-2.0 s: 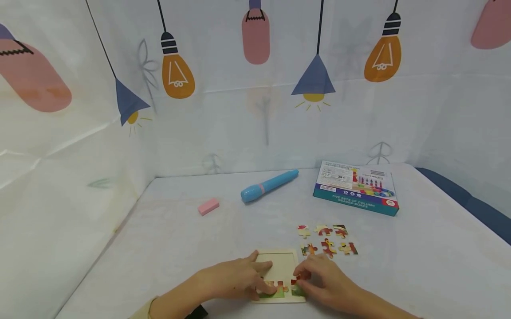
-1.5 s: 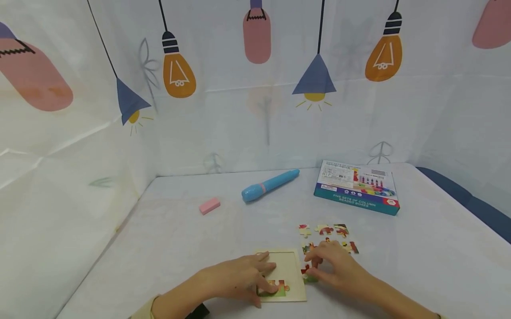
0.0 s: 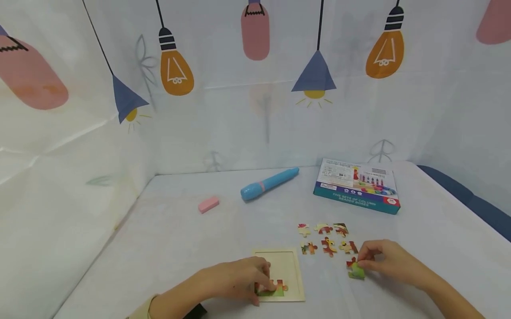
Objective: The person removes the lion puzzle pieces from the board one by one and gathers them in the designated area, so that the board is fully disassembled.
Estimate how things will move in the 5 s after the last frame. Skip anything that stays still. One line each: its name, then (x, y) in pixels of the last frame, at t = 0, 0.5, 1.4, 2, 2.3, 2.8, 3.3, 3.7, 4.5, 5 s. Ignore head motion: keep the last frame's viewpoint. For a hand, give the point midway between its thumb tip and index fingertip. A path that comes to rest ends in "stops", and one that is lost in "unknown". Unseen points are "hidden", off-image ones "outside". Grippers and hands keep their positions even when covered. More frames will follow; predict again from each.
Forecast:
left hand: (268, 303) (267, 304) (267, 304) (267, 304) (267, 304) (266, 305) (266, 306) (265, 305) (258, 297) (257, 300)
right hand: (361, 267) (361, 265) (358, 270) (361, 264) (359, 256) (339, 260) (312, 271) (286, 290) (273, 298) (274, 297)

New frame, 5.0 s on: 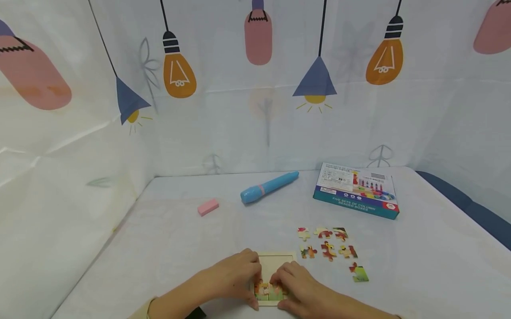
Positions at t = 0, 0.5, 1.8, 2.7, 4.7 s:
green and orange edge puzzle piece: (275, 292) (275, 294) (277, 301) (283, 291) (337, 274)
right hand: (273, 300) (273, 301) (279, 300) (286, 293) (339, 270)

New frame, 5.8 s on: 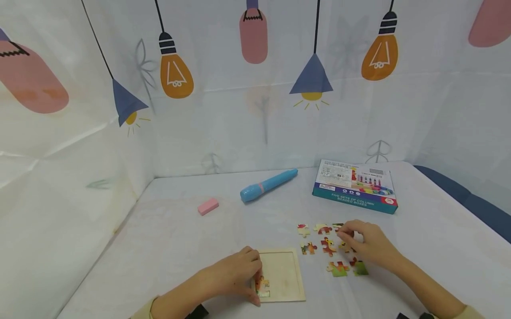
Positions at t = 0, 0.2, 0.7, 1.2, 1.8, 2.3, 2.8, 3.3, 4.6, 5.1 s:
orange and green corner puzzle piece: (263, 286) (263, 286) (263, 286) (263, 286) (260, 283) (263, 284) (269, 290) (270, 290) (270, 307) (276, 287)
right hand: (341, 239) (343, 231) (323, 239) (289, 279) (267, 318) (268, 318) (273, 298) (275, 295) (279, 308) (285, 293)

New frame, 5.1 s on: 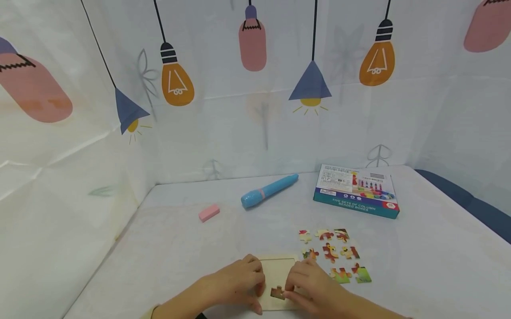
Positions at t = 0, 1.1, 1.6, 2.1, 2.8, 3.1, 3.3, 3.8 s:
orange and green corner puzzle piece: (278, 292) (311, 265) (315, 272) (317, 278) (315, 280) (315, 278) (314, 277) hidden
right hand: (287, 299) (318, 265) (321, 270) (322, 276) (317, 284) stops

